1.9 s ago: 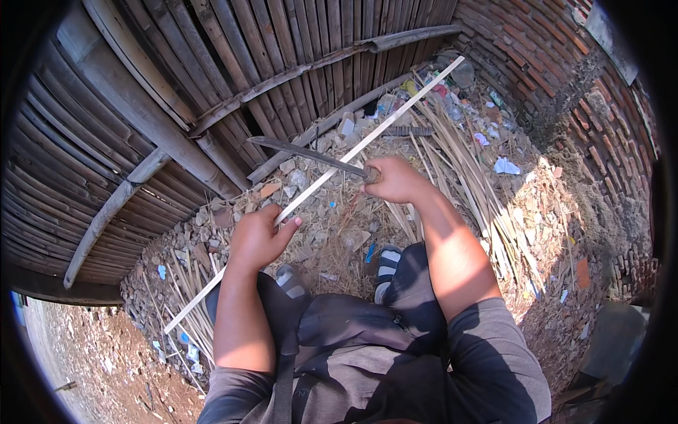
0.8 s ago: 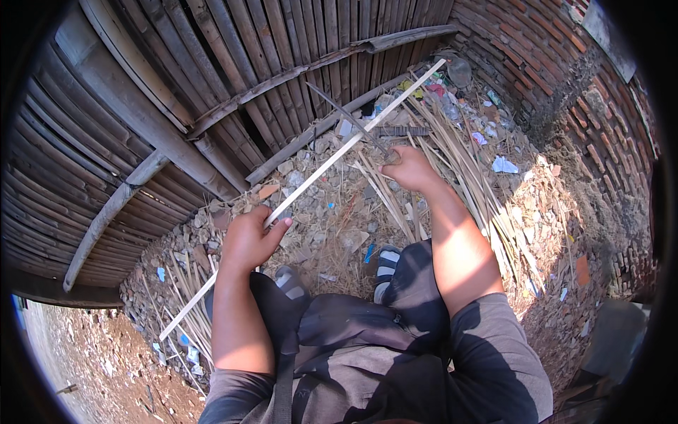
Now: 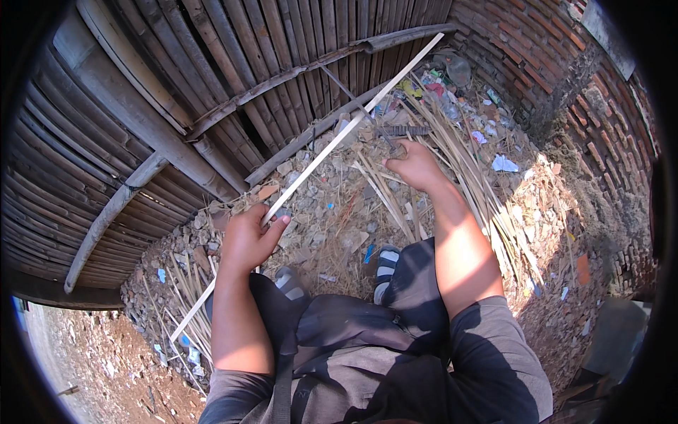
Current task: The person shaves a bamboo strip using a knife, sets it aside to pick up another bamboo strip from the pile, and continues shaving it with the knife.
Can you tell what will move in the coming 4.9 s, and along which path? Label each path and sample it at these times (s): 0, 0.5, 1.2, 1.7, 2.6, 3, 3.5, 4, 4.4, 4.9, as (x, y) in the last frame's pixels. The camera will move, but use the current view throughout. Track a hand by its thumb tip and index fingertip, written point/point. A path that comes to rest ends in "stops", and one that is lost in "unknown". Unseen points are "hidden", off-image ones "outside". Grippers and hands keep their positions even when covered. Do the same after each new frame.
long knife: (364, 111) (347, 127) (365, 120) (300, 162) (369, 111) (296, 173) (366, 112) (344, 123) (313, 150) (360, 123)
pale bamboo strip: (301, 179) (301, 185) (303, 191) (303, 183) (303, 191) (302, 187) (303, 192) (301, 191) (298, 194) (298, 203)
left hand: (287, 220)/(270, 221) (286, 220)/(270, 223) (289, 226)/(270, 228) (287, 225)/(271, 229) (289, 228)/(269, 230) (293, 227)/(273, 229) (292, 229)/(273, 231) (288, 229)/(272, 230) stops
right hand: (384, 163)/(390, 148) (379, 173)/(381, 158) (392, 168)/(395, 151) (352, 191)/(353, 174) (390, 161)/(394, 149) (351, 196)/(351, 183) (386, 162)/(391, 147) (374, 172)/(377, 159) (357, 181)/(359, 163) (383, 169)/(387, 154)

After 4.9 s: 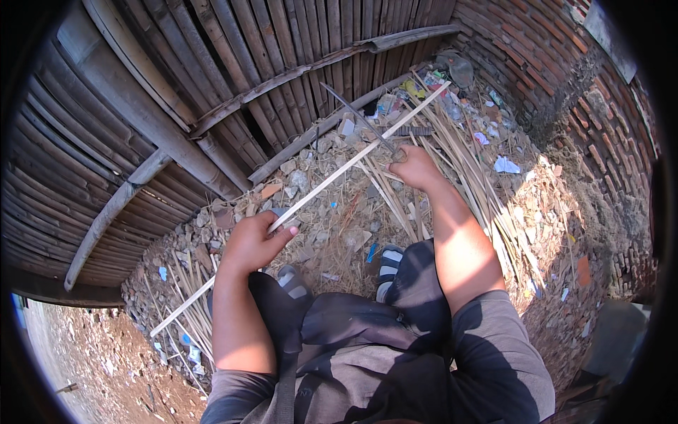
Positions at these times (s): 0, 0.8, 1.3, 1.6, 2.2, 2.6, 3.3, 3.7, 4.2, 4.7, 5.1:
long knife: (366, 122) (349, 136) (312, 174) (332, 154) (328, 163) (328, 161) (325, 171) (323, 163) (312, 157) (314, 153) (319, 140)
pale bamboo strip: (303, 201) (303, 205) (304, 206) (302, 206) (301, 209) (302, 208) (297, 212) (300, 206) (290, 180) (301, 189) (296, 185)
left hand: (293, 231)/(276, 231) (295, 232)/(274, 233) (296, 232)/(274, 234) (295, 231)/(274, 235) (294, 233)/(273, 235) (294, 232)/(276, 232) (295, 231)/(277, 227) (295, 230)/(276, 228) (283, 216)/(267, 218) (295, 231)/(280, 231) (288, 228)/(271, 231)
right hand: (388, 168)/(392, 154) (380, 178)/(384, 162) (358, 200)/(350, 179) (369, 188)/(373, 171) (366, 194)/(369, 178) (367, 194)/(369, 173) (365, 201)/(368, 184) (365, 198)/(366, 179) (359, 186)/(363, 167) (361, 180)/(365, 162) (365, 171)/(373, 154)

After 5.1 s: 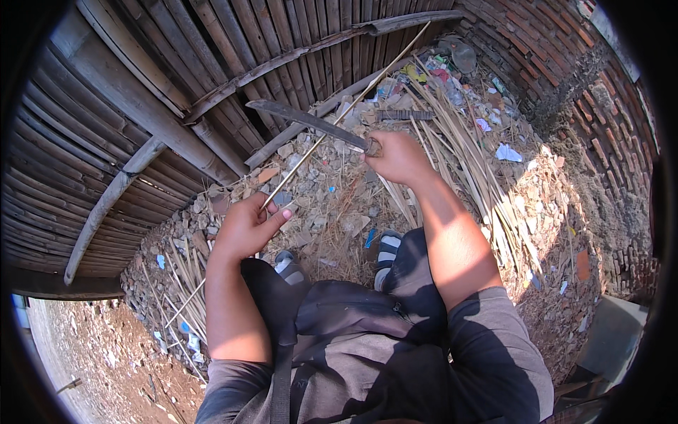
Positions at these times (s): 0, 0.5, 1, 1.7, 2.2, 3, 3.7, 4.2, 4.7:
long knife: (318, 124) (435, 70) (421, 68) (450, 202) (449, 209) (545, 250) (522, 190) (416, 79) (343, 101)
pale bamboo strip: (293, 171) (171, 161) hidden hidden hidden hidden hidden hidden hidden
tan bamboo strip: hidden hidden hidden hidden hidden (549, 283) (440, 214) (307, 182) (310, 141)
left hand: (285, 215)/(268, 218) (182, 318)/(182, 324) (227, 384)/(230, 389) (208, 359)/(212, 364) (207, 365)/(206, 365) (229, 181)/(230, 173) (337, 208)/(325, 167) (294, 198)/(280, 201) (273, 179)/(261, 192)
right hand: (365, 156)/(373, 139) (408, 115)/(413, 118) (402, 119)/(409, 117) (453, 226)/(461, 225) (456, 238)/(459, 236) (542, 290)/(545, 283) (543, 259)/(546, 244) (471, 139)/(481, 119) (370, 149)/(380, 134)

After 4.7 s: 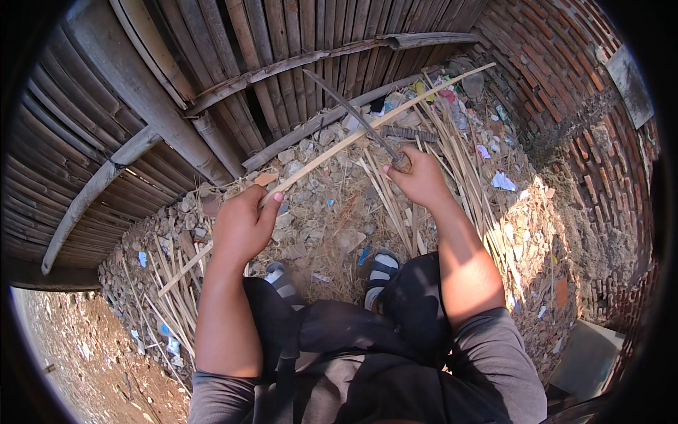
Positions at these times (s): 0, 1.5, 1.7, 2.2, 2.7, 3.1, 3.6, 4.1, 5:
long knife: (358, 118) (362, 119) (391, 111) (367, 117) (319, 159) (330, 147) (366, 121) (377, 116) (309, 166)
tan bamboo strip: (322, 158) (341, 162) (335, 166) (336, 162) (337, 167) (340, 166) (338, 171) (334, 171) (348, 176)
left hand: (279, 197)/(263, 208) (298, 215)/(276, 211) (298, 212)/(278, 206) (299, 212)/(274, 209) (300, 213)/(275, 212) (302, 212)/(275, 211) (302, 213)/(277, 213) (302, 212)/(277, 211) (314, 221)/(288, 221)
right hand: (380, 172)/(391, 157) (389, 181)/(396, 160) (401, 176)/(408, 161) (384, 177)/(393, 159) (364, 198)/(371, 181) (367, 195)/(374, 177) (383, 179)/(392, 160) (383, 176)/(391, 163) (358, 203)/(364, 182)

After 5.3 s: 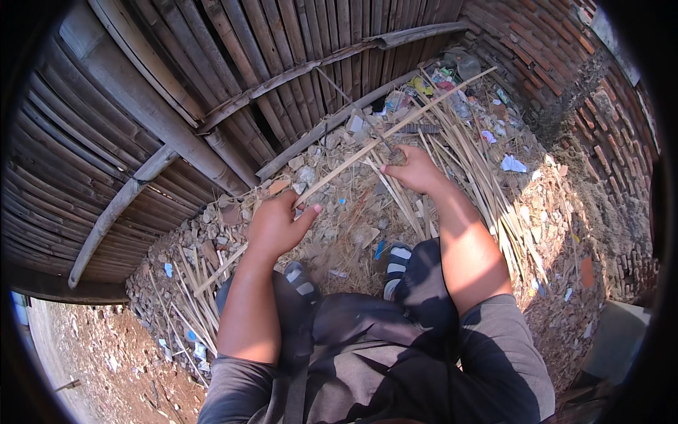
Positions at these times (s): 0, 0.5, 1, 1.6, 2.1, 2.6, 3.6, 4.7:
long knife: (362, 114) (390, 102) (354, 118) (331, 143) (308, 179) (317, 153) (382, 103) (309, 168)
tan bamboo strip: (341, 167) (339, 161) (343, 155) (335, 152) (339, 173) (336, 172) (327, 172) (337, 155)
left hand: (316, 210)/(292, 214) (311, 209)/(291, 214) (310, 210)/(289, 213) (304, 203)/(285, 203) (310, 209)/(289, 208) (311, 204)/(288, 209) (309, 208)/(286, 212) (315, 204)/(295, 206)
right hand: (376, 173)/(383, 157) (394, 162)/(402, 155) (381, 176)/(386, 161) (368, 184)/(374, 161) (360, 197)/(361, 179) (365, 186)/(371, 169) (385, 160)/(395, 145) (357, 198)/(359, 183)

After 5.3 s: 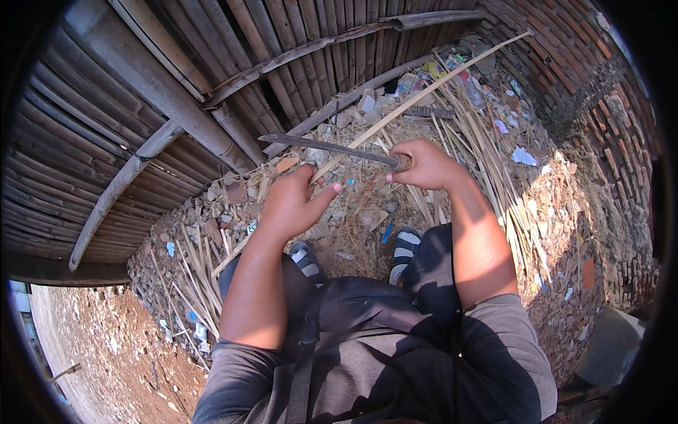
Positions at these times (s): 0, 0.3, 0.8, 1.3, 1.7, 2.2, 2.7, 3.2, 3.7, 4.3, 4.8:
long knife: (337, 148) (339, 149) (449, 69) (368, 89) (320, 155) (332, 129) (350, 111) (370, 98) (377, 93) (349, 110) (332, 126)
tan bamboo strip: (360, 139) (360, 138) (335, 117) (339, 132) (343, 142) (345, 136) (339, 139) (340, 151) (336, 140) (341, 137) (344, 149)
left hand: (339, 188)/(315, 187) (337, 189)/(315, 186) (304, 175)/(288, 181) (316, 180)/(295, 180) (323, 184)/(301, 182) (328, 181)/(304, 183) (323, 184)/(300, 182) (322, 186)/(298, 180) (318, 182)/(294, 182) (319, 183)/(296, 182) (320, 188)/(296, 190)
right hand: (390, 181)/(392, 164) (392, 181)/(395, 163) (438, 126)/(444, 118) (394, 149)/(399, 135) (377, 178)/(381, 158) (380, 172)/(386, 155) (387, 160)/(393, 143) (397, 153)/(402, 136) (399, 148)/(404, 137) (386, 159)/(392, 145) (379, 168)/(385, 152)

